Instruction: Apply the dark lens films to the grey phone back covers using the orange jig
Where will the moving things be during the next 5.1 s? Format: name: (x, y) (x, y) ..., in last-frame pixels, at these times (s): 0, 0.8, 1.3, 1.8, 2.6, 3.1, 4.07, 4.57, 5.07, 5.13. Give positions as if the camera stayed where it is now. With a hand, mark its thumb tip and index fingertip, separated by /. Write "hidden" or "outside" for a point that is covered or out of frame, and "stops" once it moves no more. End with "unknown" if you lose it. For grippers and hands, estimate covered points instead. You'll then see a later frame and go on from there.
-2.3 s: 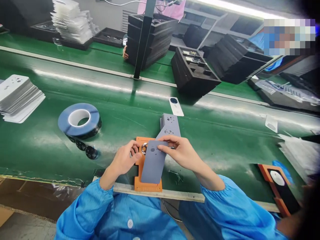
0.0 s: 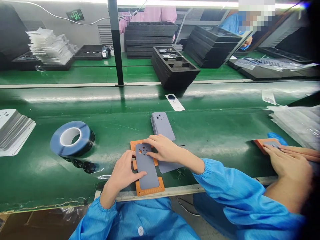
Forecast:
grey phone back cover with white face: (147, 167) (147, 170) (145, 168) (147, 174) (147, 171) (145, 167) (132, 167) (139, 163) (137, 104) (143, 104)
dark round lens film: hidden hidden hidden hidden hidden hidden (131, 153) (135, 148) (137, 99) (143, 99)
left hand: (144, 172)/(138, 158) (143, 172)/(135, 142) (143, 172)/(135, 144) (140, 169)/(135, 144) (144, 175)/(139, 146) (138, 166)/(136, 162) (124, 165)/(126, 172) (120, 166)/(122, 173) (99, 180)/(89, 177) (96, 183)/(83, 182)
right hand: (147, 152)/(143, 144) (142, 165)/(135, 150) (140, 166)/(134, 151) (141, 164)/(135, 150) (157, 160)/(149, 152) (153, 161)/(150, 153) (141, 167)/(137, 152) (138, 157)/(133, 147) (130, 96)/(133, 94) (132, 97)/(134, 95)

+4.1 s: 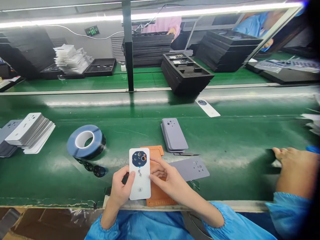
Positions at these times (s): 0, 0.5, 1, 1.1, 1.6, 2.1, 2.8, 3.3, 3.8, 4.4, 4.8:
grey phone back cover with white face: (139, 174) (148, 170) (147, 110) (153, 109) stops
dark round lens film: (139, 159) (144, 154) (146, 104) (152, 104) stops
dark round lens film: (99, 171) (99, 171) (99, 171) (99, 171) (99, 171) (82, 184) (99, 186) (154, 159) stops
left hand: (134, 171)/(135, 179) (130, 173)/(132, 180) (109, 184)/(100, 181) (106, 188)/(94, 186) (70, 209)/(56, 203) (73, 207)/(79, 185) (73, 199)/(69, 181) (136, 170)/(135, 164) (146, 158)/(146, 148) stops
right hand: (151, 176)/(147, 159) (148, 164)/(143, 154) (141, 102)/(143, 100) (142, 103)/(144, 101) (135, 163)/(134, 161) (75, 191)/(70, 181) (92, 189)/(98, 194) (161, 160)/(156, 157) (158, 159)/(153, 154) stops

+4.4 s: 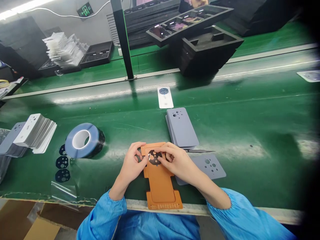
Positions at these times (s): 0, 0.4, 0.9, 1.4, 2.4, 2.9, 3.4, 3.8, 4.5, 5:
grey phone back cover with white face: (205, 167) (205, 167) (205, 167) (205, 167) (197, 171) (197, 171) (203, 176) (206, 182) (202, 200) (163, 172)
orange jig: (160, 177) (160, 177) (160, 177) (160, 177) (160, 177) (153, 184) stops
left hand: (147, 157)/(146, 146) (146, 158)/(146, 146) (145, 158)/(146, 147) (145, 159)/(147, 147) (144, 157)/(145, 148) (144, 177)/(140, 161) (163, 212)/(139, 167) (161, 209)/(140, 167) (156, 204)/(140, 167) (155, 202)/(138, 167)
right hand: (161, 156)/(153, 153) (161, 156)/(154, 152) (165, 155)/(160, 152) (162, 156)/(163, 156) (199, 173)/(216, 164) (202, 168)/(214, 160) (208, 173)/(216, 162) (210, 176)/(214, 165) (200, 190)/(207, 178) (165, 163)/(160, 152)

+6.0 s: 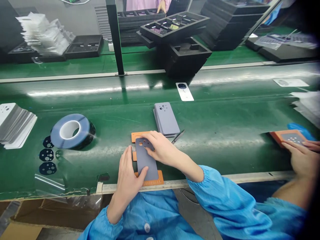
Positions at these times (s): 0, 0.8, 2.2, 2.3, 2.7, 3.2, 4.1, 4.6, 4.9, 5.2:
grey phone back cover with white face: (146, 159) (146, 162) (133, 147) (131, 138) (139, 95) (146, 93) stops
dark round lens film: hidden hidden (125, 136) (120, 129) (137, 89) (145, 87) stops
dark round lens film: (48, 169) (48, 169) (48, 169) (48, 169) (48, 169) (68, 170) (117, 151) (142, 142) stops
left hand: (143, 165)/(131, 146) (142, 167)/(142, 150) (112, 154)/(115, 149) (101, 154)/(105, 147) (49, 171)/(28, 171) (69, 171)/(75, 163) (76, 183)/(78, 176) (134, 142)/(131, 141) (137, 142)/(133, 140) (139, 142)/(133, 140)
right hand: (148, 146)/(139, 139) (146, 153)/(137, 141) (132, 156)/(128, 146) (128, 141)/(125, 136) (124, 96)/(127, 93) (94, 139)/(93, 139) (120, 150)/(124, 153) (147, 144)/(145, 143) (150, 141)/(148, 144) (151, 142)/(148, 145)

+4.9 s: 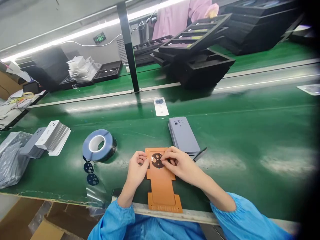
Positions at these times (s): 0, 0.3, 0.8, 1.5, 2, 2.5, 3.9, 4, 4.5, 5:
grey phone back cover with white face: (184, 135) (184, 135) (184, 135) (184, 135) (184, 135) (184, 136) (159, 181) stops
left hand: (150, 159)/(147, 157) (152, 159)/(147, 157) (152, 160)/(148, 158) (151, 161)/(148, 158) (151, 162)/(148, 158) (149, 161)/(148, 160) (157, 193)/(144, 168) (157, 193)/(144, 168) (157, 194)/(156, 173) (157, 194)/(156, 173)
right hand: (164, 160)/(162, 163) (165, 160)/(162, 163) (165, 161)/(162, 164) (167, 160)/(171, 163) (174, 157)/(174, 158) (181, 128)/(178, 117) (163, 164)/(154, 157) (162, 165)/(154, 155) (160, 168)/(153, 151) (159, 171)/(150, 157)

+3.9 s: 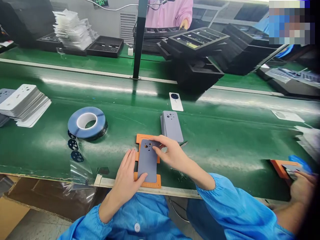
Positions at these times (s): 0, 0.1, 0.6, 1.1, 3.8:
grey phone back cover with white face: (147, 161) (148, 161) (147, 160) (148, 160) (132, 95)
blue film roll: (87, 123) (87, 123) (87, 123) (87, 123) (85, 115)
left hand: (143, 172)/(135, 150) (143, 172)/(135, 150) (143, 173)/(146, 155) (143, 173)/(145, 155) unknown
right hand: (155, 147)/(148, 141) (153, 148)/(147, 139) (149, 152)/(146, 137) (147, 154)/(141, 141) (97, 126)/(94, 119)

